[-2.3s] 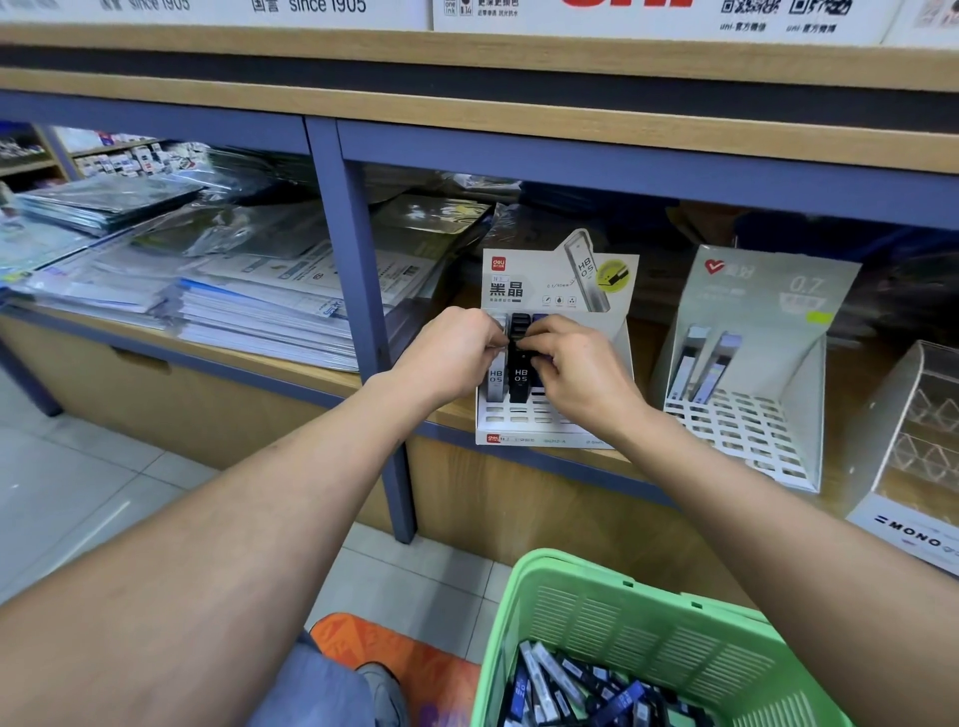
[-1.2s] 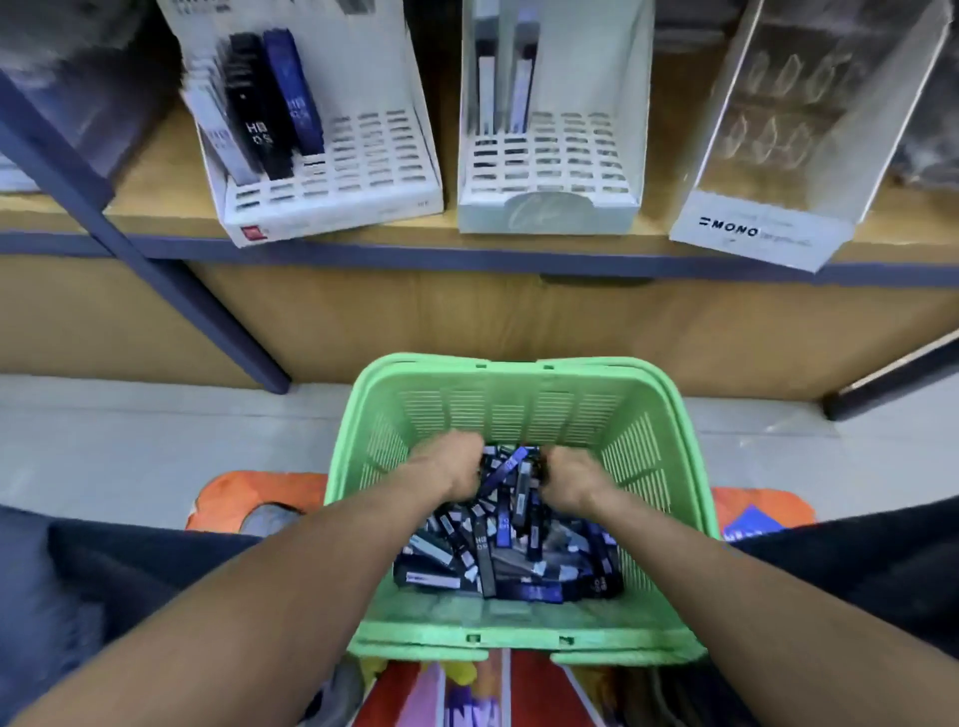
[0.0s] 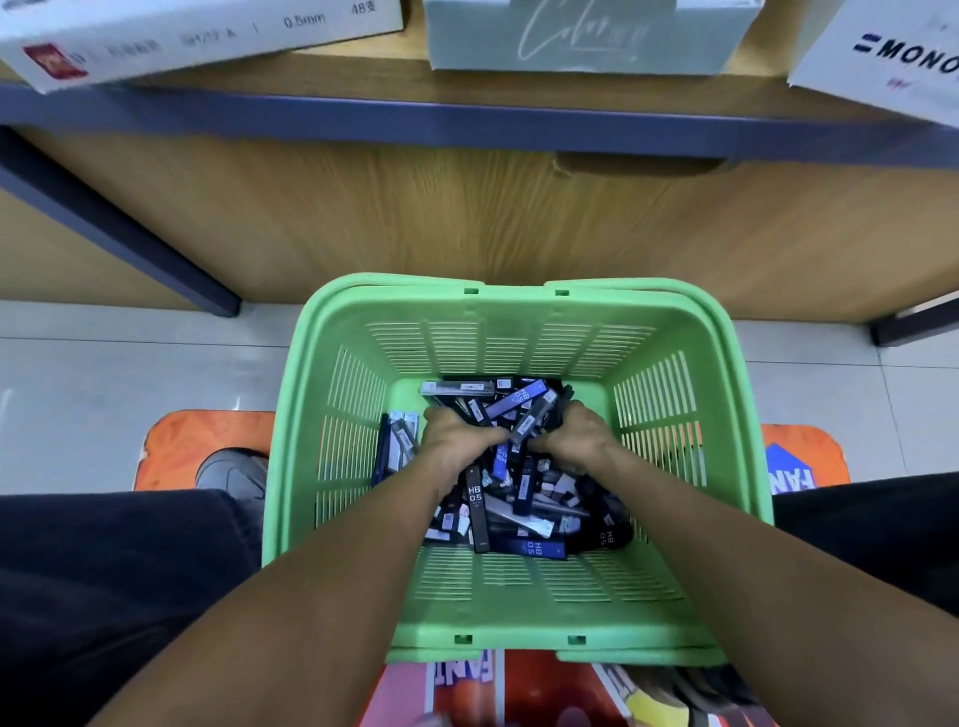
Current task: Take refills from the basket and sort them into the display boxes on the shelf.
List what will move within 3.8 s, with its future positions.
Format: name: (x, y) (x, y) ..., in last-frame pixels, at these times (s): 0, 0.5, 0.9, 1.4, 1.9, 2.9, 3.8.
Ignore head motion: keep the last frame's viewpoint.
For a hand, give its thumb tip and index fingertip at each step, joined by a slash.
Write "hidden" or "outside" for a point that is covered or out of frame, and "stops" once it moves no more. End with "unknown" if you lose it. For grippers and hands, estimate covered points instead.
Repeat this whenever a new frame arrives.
bunch of lead refill cases: (491, 424) (500, 439) (481, 430) (459, 436) (481, 421) (491, 437) (459, 412)
left hand: (511, 435)/(443, 419) (517, 429)/(483, 432) (511, 396)/(477, 419) (501, 426)/(462, 424) (521, 439)/(495, 422) (529, 446)/(506, 421) (515, 400)/(460, 382)
right hand: (520, 445)/(542, 433) (521, 455)/(515, 437) (482, 471)/(476, 430) (521, 468)/(509, 443) (508, 404)/(513, 395) (515, 424)/(489, 373) (486, 417)/(481, 401)

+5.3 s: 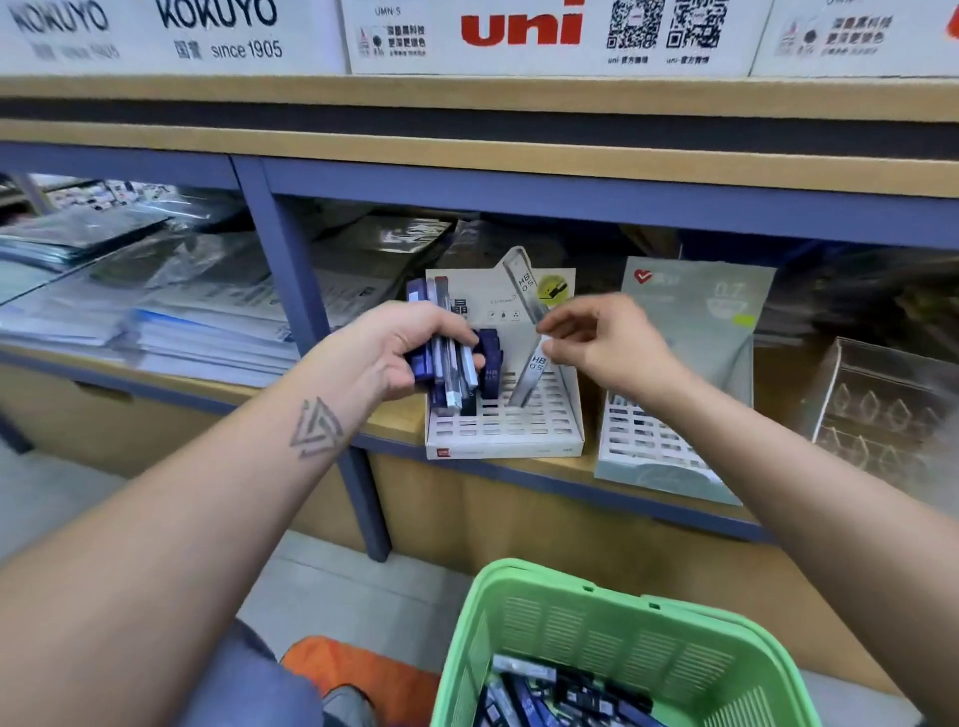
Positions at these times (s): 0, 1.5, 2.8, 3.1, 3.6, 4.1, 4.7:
bunch of lead refill cases: (445, 348) (382, 379) (681, 392) (714, 418) (715, 424) (708, 425) (703, 437)
light gray HB refill case: (529, 373) hidden (446, 403) stops
small pale blue refill case: hidden (419, 392) (758, 394) (866, 406) (826, 465) (813, 465) (813, 465)
left hand: (470, 352)/(472, 340) (418, 381)/(414, 377) (759, 425)/(708, 377) (763, 437)/(751, 418) (763, 443)/(746, 415) (757, 445)/(733, 418) (738, 458)/(743, 440)
right hand: (546, 348)/(541, 333) (422, 406)/(431, 384) (775, 405)/(768, 382) (886, 412)/(887, 387) (855, 458)/(839, 439) (845, 464)/(849, 451) (739, 416)/(723, 406)

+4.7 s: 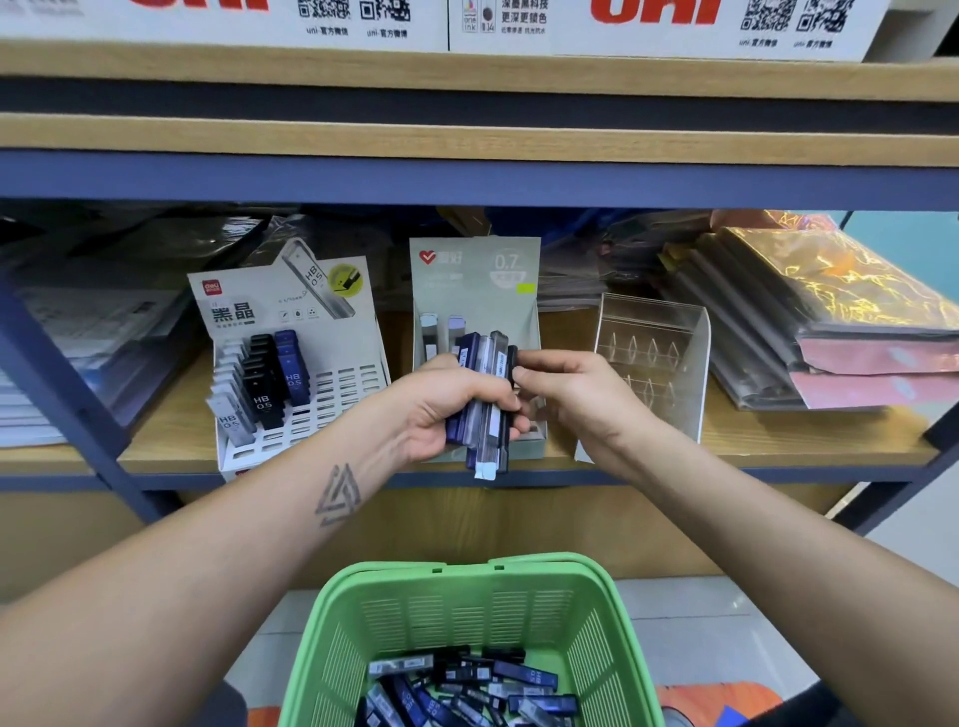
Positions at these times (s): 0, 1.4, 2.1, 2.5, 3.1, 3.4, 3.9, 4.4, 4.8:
bunch of lead refill cases: (484, 402) (474, 389) (495, 397) (496, 406) (488, 400) (454, 387) (378, 374) (243, 385) (143, 417)
small dark refill case: hidden (540, 400) (638, 390) (613, 412) (616, 408) stops
black HB refill case: hidden hidden hidden hidden hidden (481, 398) (457, 377) (330, 356) (257, 387)
left hand: (512, 415)/(520, 397) (511, 406)/(499, 369) (533, 406)/(522, 382) (536, 414)/(520, 389) (527, 405)/(522, 383) (488, 389)/(478, 372) (421, 370)/(408, 355) (276, 370)/(269, 353) (174, 375)/(168, 386)
right hand: (513, 376)/(500, 369) (551, 426)/(557, 405) (640, 387)/(646, 381) (621, 412)/(625, 398) (561, 394)/(557, 381) (486, 429)/(495, 400) (487, 396)/(472, 375) (354, 353)/(358, 325) (269, 361)/(260, 338)

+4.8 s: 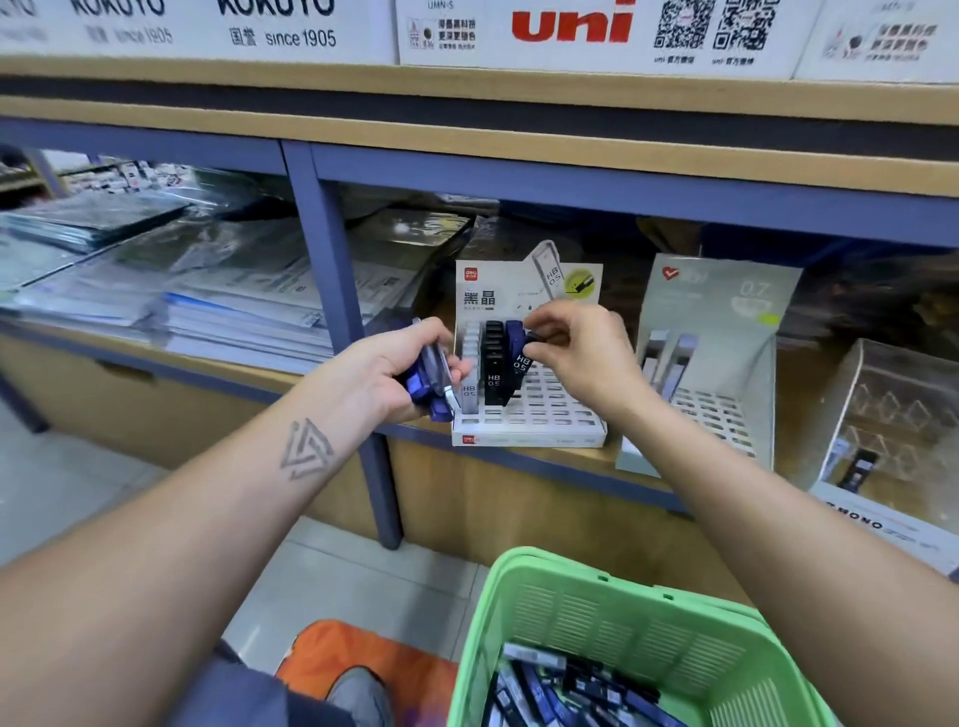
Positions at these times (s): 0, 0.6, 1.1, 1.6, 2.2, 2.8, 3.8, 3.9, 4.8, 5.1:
bunch of lead refill cases: (430, 375) (440, 375) (467, 365) (537, 362) (603, 379) (600, 387) (627, 397) (628, 397) (459, 361) (435, 349)
black HB refill case: (517, 369) (493, 387) hidden hidden (494, 386) stops
long gray-green refill case: hidden hidden (488, 368) (653, 342) (726, 330) (694, 358) hidden hidden hidden (652, 351)
light gray HB refill case: hidden hidden hidden hidden hidden hidden (663, 402) (671, 401) (537, 366) (530, 358)
left hand: (456, 345)/(453, 354) (464, 352)/(470, 355) (498, 340)/(501, 344) (576, 345)/(570, 344) (643, 372)/(622, 370) (621, 368)/(619, 375) (675, 385)/(671, 387) (678, 382)/(676, 390) (478, 330)/(485, 336) (447, 331)/(455, 335)
right hand: (524, 348)/(519, 327) (496, 366)/(491, 354) (495, 384)/(511, 373) (691, 349)/(688, 331) (730, 319)/(729, 299) (677, 346)/(678, 330) (665, 394)/(663, 357) (675, 386)/(675, 356) (545, 338)/(543, 326) (539, 327)/(534, 320)

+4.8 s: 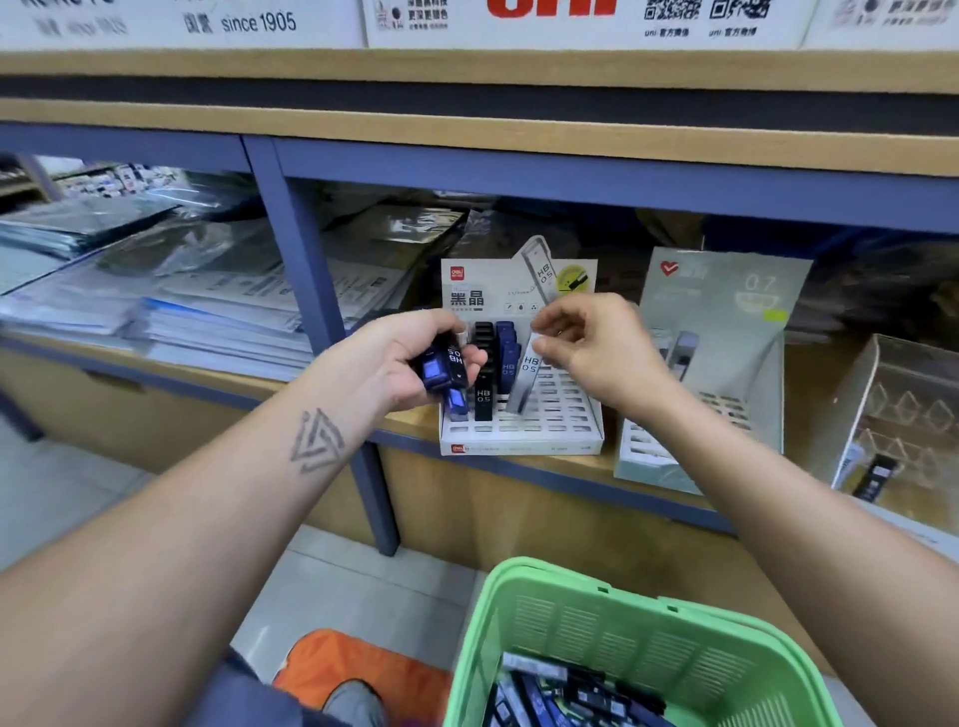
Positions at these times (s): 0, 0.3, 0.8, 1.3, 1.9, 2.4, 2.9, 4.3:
bunch of lead refill cases: (444, 367) (418, 355) (399, 360) (425, 354) (530, 391) (480, 361) (418, 350) (512, 349)
light gray HB refill case: (526, 372) (520, 363) (458, 400) (455, 410) stops
black HB refill case: hidden hidden hidden (454, 326) (596, 370) (546, 384) (504, 392) (481, 410)
left hand: (463, 334)/(470, 340) (430, 336)/(439, 340) (407, 340)/(414, 342) (454, 328)/(469, 328) (572, 385)/(582, 377) (525, 335)/(519, 335) (443, 305)/(440, 321) (527, 312)/(525, 296)
right hand: (534, 341)/(532, 329) (528, 329)/(522, 322) (461, 373)/(459, 366) (510, 347)/(488, 334) (612, 352)/(617, 326) (546, 395)/(534, 369) (509, 369)/(510, 355) (554, 357)/(559, 328)

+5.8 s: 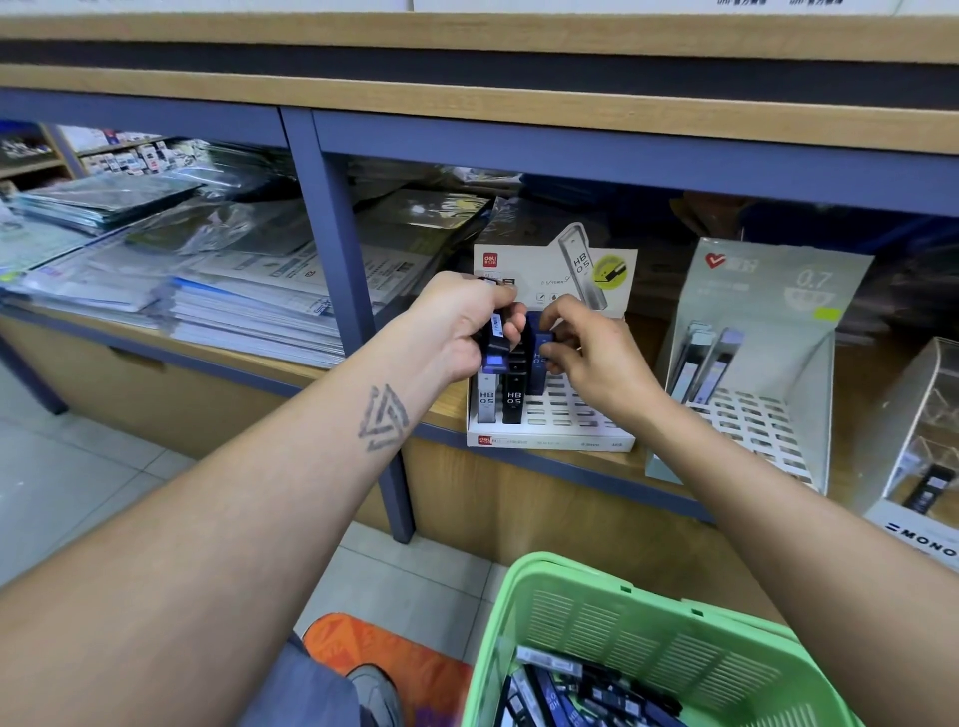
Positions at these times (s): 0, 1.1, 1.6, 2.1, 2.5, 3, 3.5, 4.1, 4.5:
bunch of lead refill cases: (494, 340) (529, 353) (520, 363) (486, 326) (498, 331) (499, 334) (499, 333) (503, 352) (502, 350)
black HB refill case: hidden (572, 329) (570, 357) (579, 328) (563, 333) (554, 335) (554, 337) hidden hidden
blue HB refill case: hidden hidden hidden hidden hidden hidden hidden (571, 328) (547, 328)
left hand: (513, 300)/(518, 293) (542, 324)/(551, 307) (537, 331)/(543, 323) (489, 292)/(495, 293) (511, 296)/(509, 295) (505, 304)/(509, 304) (514, 290)/(516, 288) (558, 310)/(572, 321) (538, 313)/(553, 308)
right hand: (549, 349)/(540, 336) (587, 354)/(562, 291) (572, 344)/(561, 299) (592, 308)/(590, 298) (575, 321)/(569, 313) (575, 314)/(552, 304) (581, 335)/(547, 306) (597, 291)/(593, 281) (569, 326)/(558, 304)

